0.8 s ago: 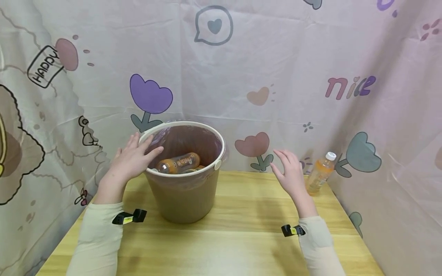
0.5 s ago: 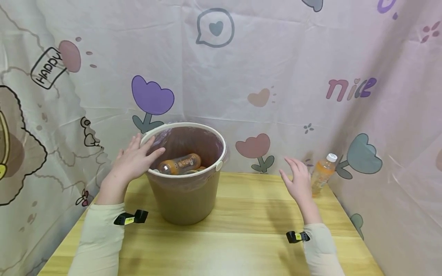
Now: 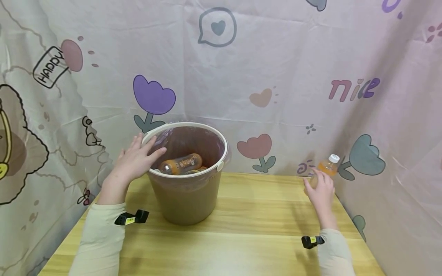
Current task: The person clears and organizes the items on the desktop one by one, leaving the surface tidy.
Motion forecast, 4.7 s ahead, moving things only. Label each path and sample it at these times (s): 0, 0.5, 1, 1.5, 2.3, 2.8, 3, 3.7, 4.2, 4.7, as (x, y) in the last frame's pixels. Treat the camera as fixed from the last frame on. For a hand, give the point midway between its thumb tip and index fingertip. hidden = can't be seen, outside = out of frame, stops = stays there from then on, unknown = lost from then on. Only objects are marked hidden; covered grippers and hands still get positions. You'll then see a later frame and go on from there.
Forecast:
orange drink bottle with white cap: (325, 174) (325, 174) (322, 178) (321, 177) (310, 177) (298, 168) (291, 165) (264, 151) (250, 140) (240, 127)
right hand: (307, 175) (329, 171) (329, 165) (327, 166) (312, 168) (300, 160) (294, 157) (263, 143) (246, 134) (234, 124)

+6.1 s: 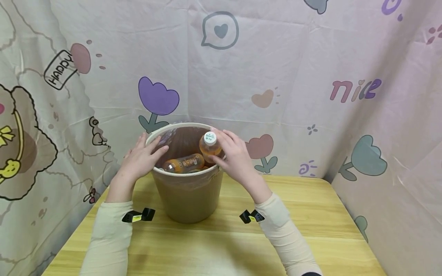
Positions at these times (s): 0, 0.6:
orange drink bottle with white cap: (211, 147) (196, 163)

